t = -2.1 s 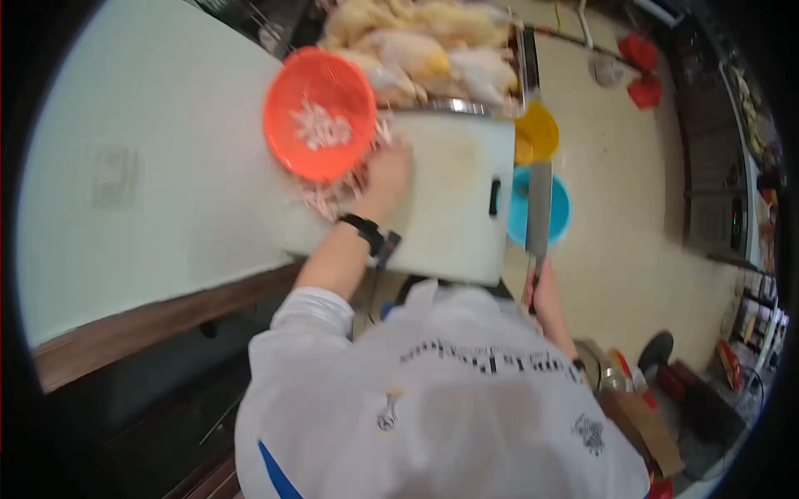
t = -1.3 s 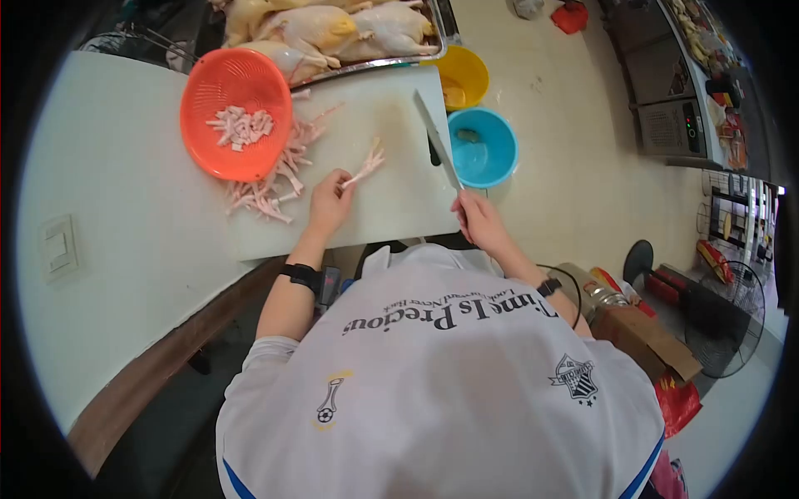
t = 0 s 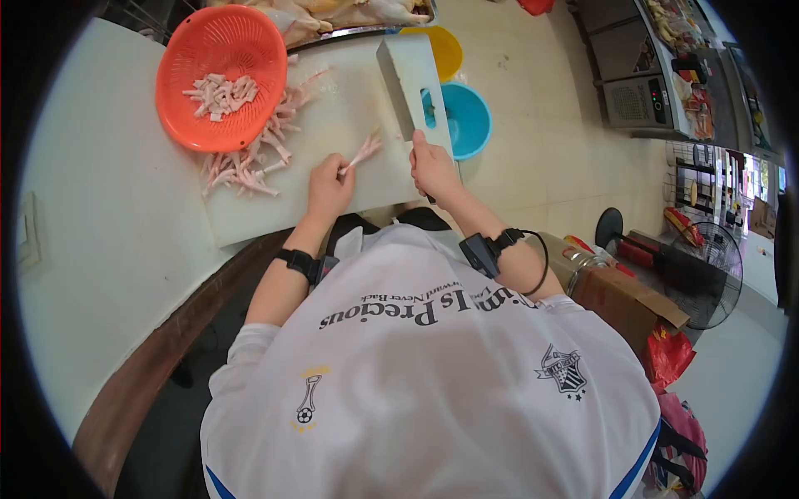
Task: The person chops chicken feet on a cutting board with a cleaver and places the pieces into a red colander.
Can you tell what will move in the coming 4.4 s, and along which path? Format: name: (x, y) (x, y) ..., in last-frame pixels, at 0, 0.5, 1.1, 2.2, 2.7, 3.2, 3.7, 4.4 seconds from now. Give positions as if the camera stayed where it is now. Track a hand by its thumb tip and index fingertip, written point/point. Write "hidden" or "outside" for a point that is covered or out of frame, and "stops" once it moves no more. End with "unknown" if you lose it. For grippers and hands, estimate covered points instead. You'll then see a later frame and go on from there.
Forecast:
steel cleaver with black handle: (402, 105) (390, 96) (391, 108) (379, 125) (406, 119) (371, 97) (369, 116) (411, 127)
pale chicken foot: (363, 152) (371, 139) (364, 144) (364, 153) (363, 145) (365, 145) (366, 149) (345, 119)
left hand: (352, 167)/(345, 168) (360, 160)/(352, 159) (355, 163)/(350, 160) (342, 146)/(342, 141) (351, 136)/(350, 128) (351, 134)/(341, 131) (351, 138)/(346, 129) (339, 132)/(332, 129)
right hand: (415, 130)/(416, 166) (397, 126)/(392, 161) (399, 131)/(393, 166) (396, 152)/(401, 184) (428, 148)/(429, 182) (389, 132)/(388, 167) (392, 140)/(400, 175) (433, 152)/(433, 187)

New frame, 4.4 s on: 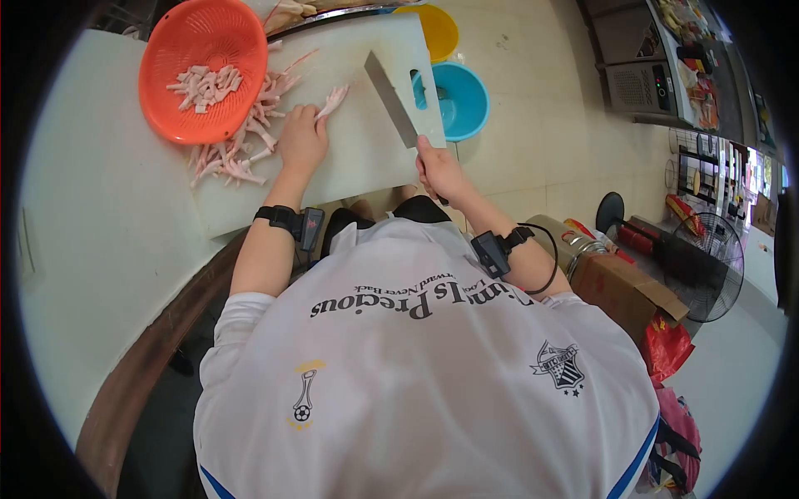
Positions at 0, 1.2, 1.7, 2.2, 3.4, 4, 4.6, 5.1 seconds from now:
steel cleaver with black handle: (398, 110) (441, 104) (407, 100) (397, 88) (379, 107) (362, 86) (369, 86) (432, 91)
pale chicken foot: (331, 104) (344, 92) (350, 112) (366, 93) (356, 103) (357, 103) (358, 111) (380, 100)
left hand: (324, 117)/(317, 115) (336, 114)/(333, 101) (328, 107)/(326, 103) (349, 110)/(346, 105) (346, 121)/(344, 119) (347, 119)/(345, 118) (352, 126)/(344, 126) (380, 106)/(379, 86)
right hand: (422, 136)/(423, 171) (463, 136)/(458, 169) (434, 131)/(435, 167) (420, 130)/(418, 166) (398, 131)/(402, 170) (383, 114)/(386, 153) (387, 108)/(393, 149) (459, 129)/(450, 167)

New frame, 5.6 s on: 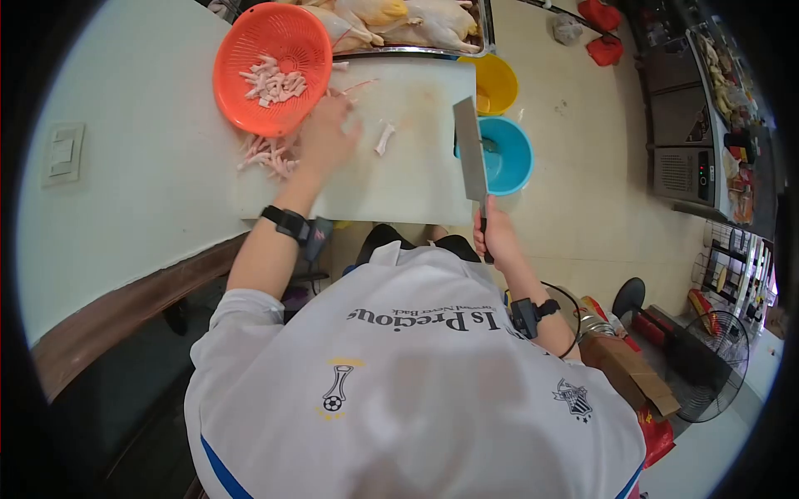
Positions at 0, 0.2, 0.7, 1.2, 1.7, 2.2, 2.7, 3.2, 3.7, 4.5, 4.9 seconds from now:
steel cleaver with black handle: (473, 162) (449, 147) (405, 67) (387, 109) (404, 140) (419, 115) (476, 155) (409, 132) (394, 139) stops
pale chicken foot: (385, 137) (390, 133) (395, 124) (377, 128) (389, 133) (402, 126) (411, 124) hidden hidden hidden hidden
left hand: (352, 119)/(348, 108) (385, 150)/(382, 144) (387, 135)/(385, 128) (338, 159)/(336, 146) (386, 141)/(387, 132) (325, 113)/(317, 97) (407, 133)/(415, 118) (260, 69)/(257, 68) (288, 42)/(289, 44) (246, 96)/(267, 85) (259, 109)/(280, 102)
right hand: (494, 194)/(481, 225) (473, 185)/(465, 219) (418, 95)/(410, 137) (398, 118)/(401, 151) (424, 172)/(423, 209) (437, 145)/(430, 182) (490, 186)/(475, 215) (429, 173)/(444, 181) (339, 194)/(300, 181) (491, 88)/(466, 84) (426, 124)/(419, 131)

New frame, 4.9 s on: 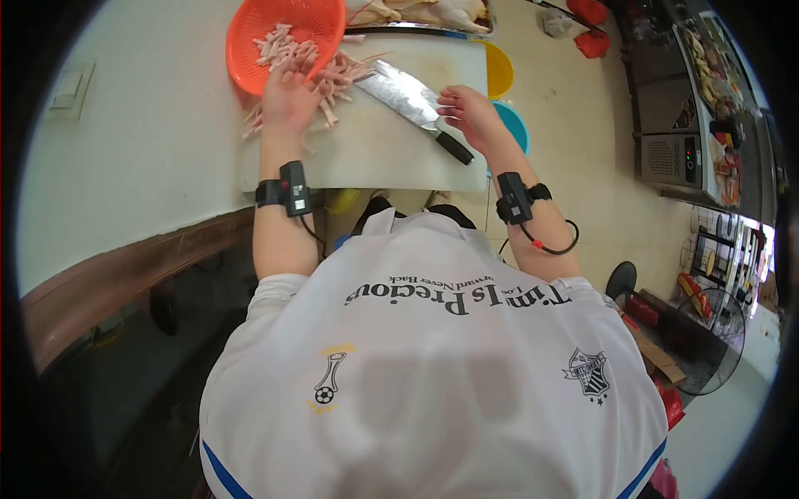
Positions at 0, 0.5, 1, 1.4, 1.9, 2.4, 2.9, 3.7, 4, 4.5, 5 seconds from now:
steel cleaver with black handle: (412, 102) (410, 99) (410, 101) (455, 100) (461, 91) (441, 71) (443, 91) (438, 59) (435, 109) (451, 61) (431, 109)
pinkish chicken foot: hidden (299, 140) (291, 132) (407, 94) (415, 96) (414, 110) (411, 108) (408, 112) (402, 112) (408, 116) (409, 119)
left hand: (283, 63)/(304, 58) (297, 130)/(280, 125) (289, 147)/(285, 132) (398, 104)/(396, 93) (404, 107)/(402, 100) (396, 126)/(395, 121) (392, 124)/(391, 122) (391, 132)/(388, 130) (387, 131)/(383, 130) (396, 136)/(391, 135) (395, 139)/(390, 136)
right hand: (448, 87)/(439, 95) (439, 139)/(455, 134) (438, 146)/(447, 137) (473, 129)/(465, 157) (475, 122)/(465, 149) (455, 101)/(449, 133) (455, 115)/(450, 149) (447, 88)/(440, 121) (448, 136)/(444, 168) (454, 95)/(439, 129) (438, 138)/(430, 172)

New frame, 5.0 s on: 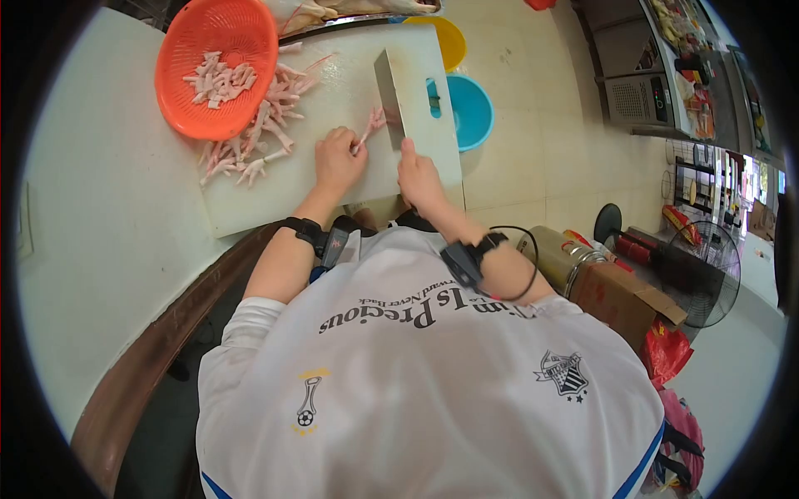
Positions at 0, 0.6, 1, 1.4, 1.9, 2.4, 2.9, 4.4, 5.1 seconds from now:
steel cleaver with black handle: (392, 110) (415, 117) (396, 89) (401, 135) (411, 129) (364, 73) (379, 84) (407, 123) (446, 113)
pinkish chicken foot: (371, 127) (373, 136) (374, 138) (370, 137) (365, 125) (368, 125) (372, 126) (344, 139) (369, 102)
left hand: (360, 149)/(354, 147) (352, 143)/(349, 142) (349, 138)/(353, 134) (348, 136)/(351, 132) (348, 119)/(341, 112) (349, 121)/(340, 116) (351, 121)/(341, 116) (330, 155)/(326, 151) (353, 122)/(352, 114)
right hand: (405, 140)/(404, 175) (431, 145)/(427, 181) (417, 128)/(420, 165) (425, 163)/(430, 192) (436, 160)/(440, 194) (394, 96)/(391, 129) (407, 110)/(420, 148) (430, 149)/(431, 189) (467, 146)/(460, 179)

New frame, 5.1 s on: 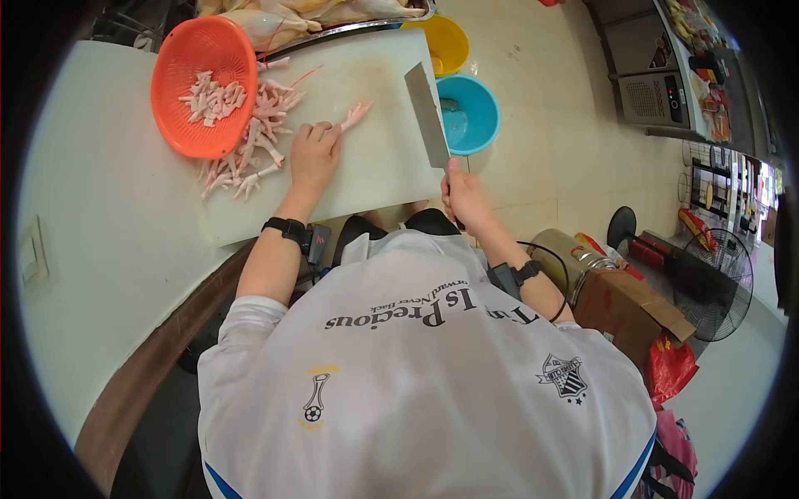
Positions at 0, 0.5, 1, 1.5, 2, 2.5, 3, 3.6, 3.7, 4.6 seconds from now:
steel cleaver with black handle: (431, 125) (392, 115) (359, 52) (358, 106) (366, 104) (360, 125) (340, 118) (364, 135) (363, 135) (434, 105)
pinkish chicken foot: (353, 116) (356, 116) (354, 119) (351, 129) (351, 130) (349, 130) (343, 139) (349, 145) (354, 146) (374, 112)
left hand: (339, 137)/(337, 129) (343, 137)/(342, 130) (339, 141)/(337, 140) (342, 140)/(340, 137) (342, 146)/(340, 146) (339, 148)/(336, 145) (342, 152)/(341, 148) (345, 152)/(344, 145) (350, 154)/(351, 148) (373, 116)/(374, 100)
right hand: (453, 158)/(447, 193) (416, 150)/(419, 184) (376, 85)/(377, 128) (378, 128)/(385, 167) (386, 127)/(386, 167) (386, 157)/(395, 191) (358, 136)/(368, 161) (386, 162)/(396, 198) (385, 164)/(392, 196) (458, 136)/(449, 173)

